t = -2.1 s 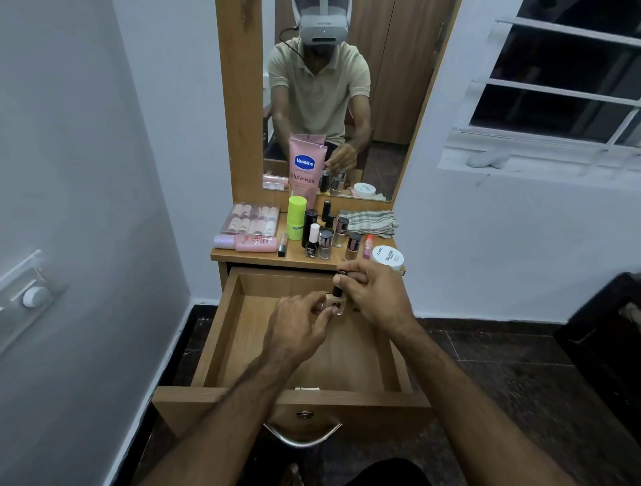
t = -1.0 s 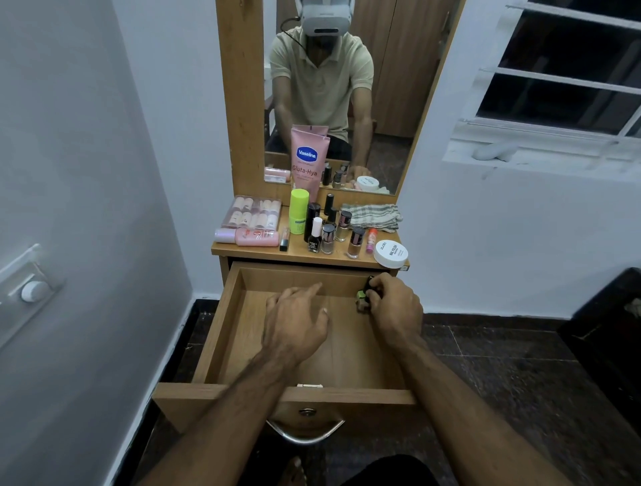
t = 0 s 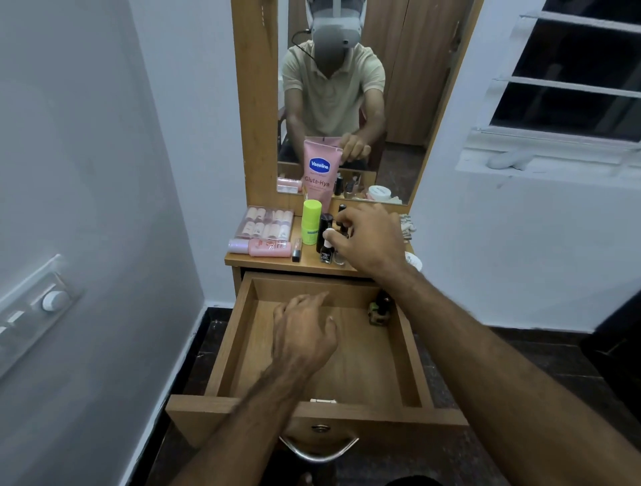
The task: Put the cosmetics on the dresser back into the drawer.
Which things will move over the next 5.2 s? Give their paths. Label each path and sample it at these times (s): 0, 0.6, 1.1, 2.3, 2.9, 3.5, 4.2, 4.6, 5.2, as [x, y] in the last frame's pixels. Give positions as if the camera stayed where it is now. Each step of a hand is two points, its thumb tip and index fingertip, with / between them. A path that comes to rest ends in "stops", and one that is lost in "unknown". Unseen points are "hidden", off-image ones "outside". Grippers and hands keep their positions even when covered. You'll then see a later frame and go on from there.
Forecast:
lavender nail polish with black cap: [347, 230] [351, 232] [351, 300] [358, 310] [361, 304] stops
yellow nail polish with black cap: [342, 212] [342, 212] [342, 212] [342, 212] [342, 212] [341, 218] [368, 305] [359, 333] [385, 332]
left hand: [332, 312]/[324, 283] [333, 312]/[329, 285] [352, 307]/[343, 282] [336, 336]/[336, 319] [339, 334]/[338, 319] [342, 321]/[329, 291] [336, 321]/[338, 284] [362, 343]/[356, 337] [349, 334]/[344, 307]
right hand: [327, 227]/[336, 220] [343, 221]/[340, 214] [364, 281]/[357, 271] [363, 292]/[363, 288] [370, 279]/[370, 281] [348, 216]/[338, 198] [380, 288]/[371, 273] [372, 320]/[367, 303] [391, 318]/[385, 302]

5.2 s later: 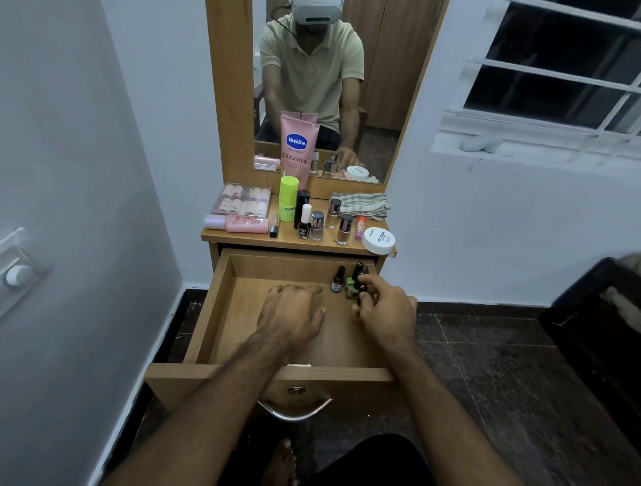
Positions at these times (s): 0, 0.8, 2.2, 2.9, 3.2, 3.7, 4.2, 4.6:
dark nail polish with white cap: [304, 221] [304, 221] [303, 222] [325, 272] [319, 280] [338, 288] stops
left hand: [325, 305]/[320, 281] [323, 304]/[321, 280] [313, 299]/[315, 286] [327, 289]/[318, 269] [325, 289]/[316, 278] [319, 298]/[315, 277] stops
right hand: [364, 290]/[360, 275] [363, 283]/[363, 270] [298, 205]/[311, 194] [327, 261]/[330, 246] [318, 272]/[320, 263] [338, 276]/[340, 268] [337, 276]/[343, 269] [332, 241]/[337, 232]

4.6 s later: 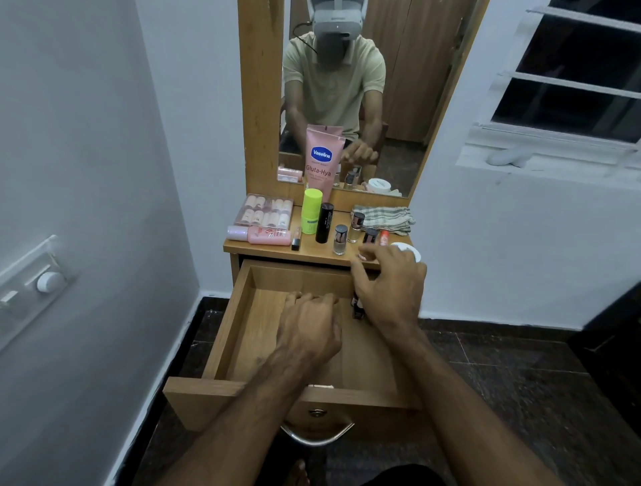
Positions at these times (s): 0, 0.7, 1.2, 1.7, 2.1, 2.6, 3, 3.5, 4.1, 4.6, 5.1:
brown nail polish with metallic cap: [369, 240] [357, 272] [355, 302] [381, 330] [382, 325] stops
grey nail polish with silver cap: [340, 240] [340, 240] [340, 240] [340, 240] [340, 240] [340, 240] [349, 248] [369, 323] [389, 335] [388, 338] [387, 369]
left hand: [339, 315]/[337, 294] [350, 306]/[336, 278] [353, 310]/[348, 303] [342, 326]/[332, 309] [339, 324]/[333, 305] [336, 321]/[332, 303] [337, 319]/[333, 302] [335, 318]/[334, 299] [334, 319]/[334, 302] [333, 319]/[332, 302] [345, 317]/[334, 282]
right hand: [356, 257]/[361, 247] [358, 272]/[360, 258] [353, 305]/[358, 294] [380, 321]/[382, 305] [379, 319]/[384, 301] [348, 256]/[353, 223] [351, 243]/[354, 235] [366, 315]/[364, 302] [382, 323]/[384, 309] [384, 324]/[384, 312] [370, 276]/[370, 270]

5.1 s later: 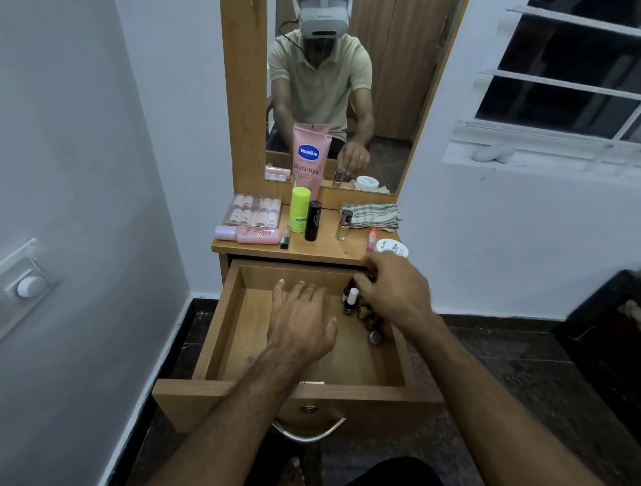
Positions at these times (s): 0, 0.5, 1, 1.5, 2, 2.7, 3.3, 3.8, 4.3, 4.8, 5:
grey nail polish with silver cap: [376, 337] [376, 337] [376, 337] [376, 337] [376, 337] [376, 337] [376, 337] [359, 368] [360, 324] [356, 313] [358, 316]
nude nail polish with silver cap: [344, 224] [343, 226] [346, 292] [358, 310] [357, 318] stops
left hand: [335, 314]/[324, 279] [335, 316]/[326, 286] [348, 306]/[340, 284] [350, 319]/[340, 301] [334, 313]/[330, 302] [334, 311]/[331, 284] [334, 311]/[331, 284] [332, 313]/[331, 288] [352, 344]/[353, 328] [353, 329]/[348, 324] [353, 332]/[351, 316]
right hand: [359, 272]/[359, 267] [348, 223]/[341, 210] [351, 280]/[348, 269] [354, 303]/[353, 293] [357, 308]/[352, 295] [357, 308]/[356, 303] [364, 317]/[362, 312] [358, 360]/[369, 353] [359, 330]/[350, 306] [347, 310]/[359, 310] [351, 312]/[364, 313]

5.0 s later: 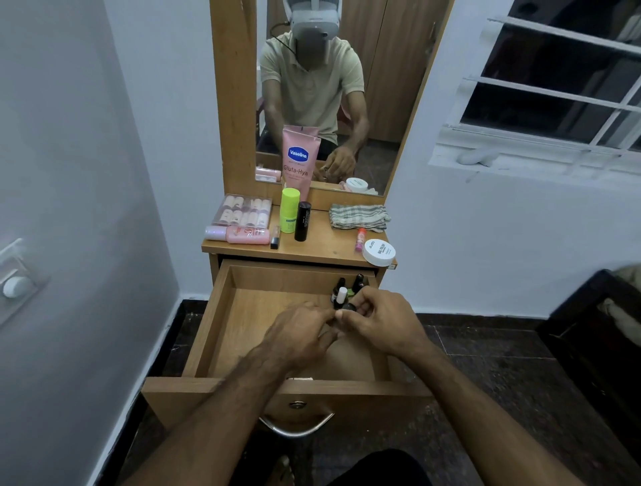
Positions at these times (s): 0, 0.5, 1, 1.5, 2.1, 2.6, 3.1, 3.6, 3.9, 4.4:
grey nail polish with silver cap: [345, 312] [363, 332] stops
pink and red lip balm: [360, 238] [360, 238] [360, 238] [360, 238] [360, 238] [351, 244] [324, 290] [329, 290] [331, 294] [328, 297]
left hand: [341, 330]/[339, 314] [325, 322]/[329, 296] [326, 323]/[323, 306] [326, 324]/[329, 302] [327, 317]/[328, 287] [323, 312]/[325, 284] [315, 290]/[311, 268] [319, 295]/[323, 283] [322, 301]/[324, 290] [312, 302]/[313, 280]
right hand: [339, 310]/[352, 311] [355, 328]/[353, 313] [359, 319]/[363, 315] [361, 323]/[364, 315] [357, 255]/[361, 239] [338, 264]/[344, 253] [338, 294]/[335, 282] [348, 284]/[344, 282] [346, 286]/[346, 280] [327, 287]/[327, 274]

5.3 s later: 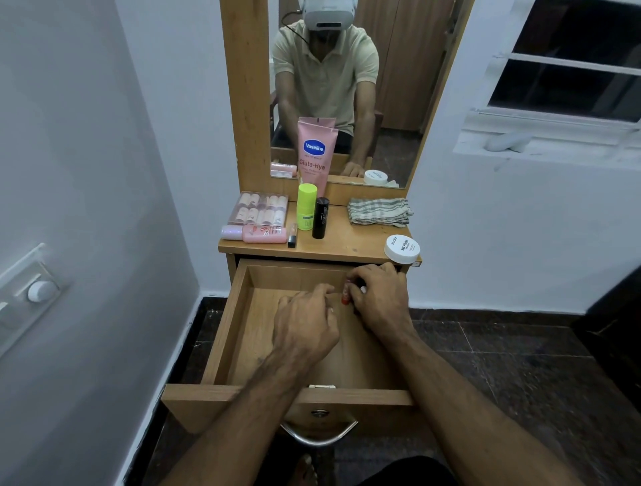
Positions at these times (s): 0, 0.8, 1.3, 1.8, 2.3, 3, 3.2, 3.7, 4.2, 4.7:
black cosmetic stick tube: [320, 217] [320, 217] [324, 223] [347, 287] [342, 290] [347, 296] [360, 287] [346, 303] stops
left hand: [333, 305]/[333, 281] [333, 303]/[333, 279] [332, 302]/[334, 278] [348, 299]/[342, 283] [352, 302]/[336, 291] [350, 309]/[338, 282] [331, 298]/[325, 270] [329, 296]/[324, 270] [333, 293]/[323, 270] [327, 294]/[323, 283]
right hand: [349, 281]/[349, 277] [345, 263]/[346, 261] [321, 217]/[326, 203] [360, 287]/[354, 269] [355, 275]/[350, 265] [352, 282]/[354, 271] [367, 273]/[371, 263] [342, 290]/[343, 283] [345, 298]/[345, 285] [338, 277]/[335, 259]

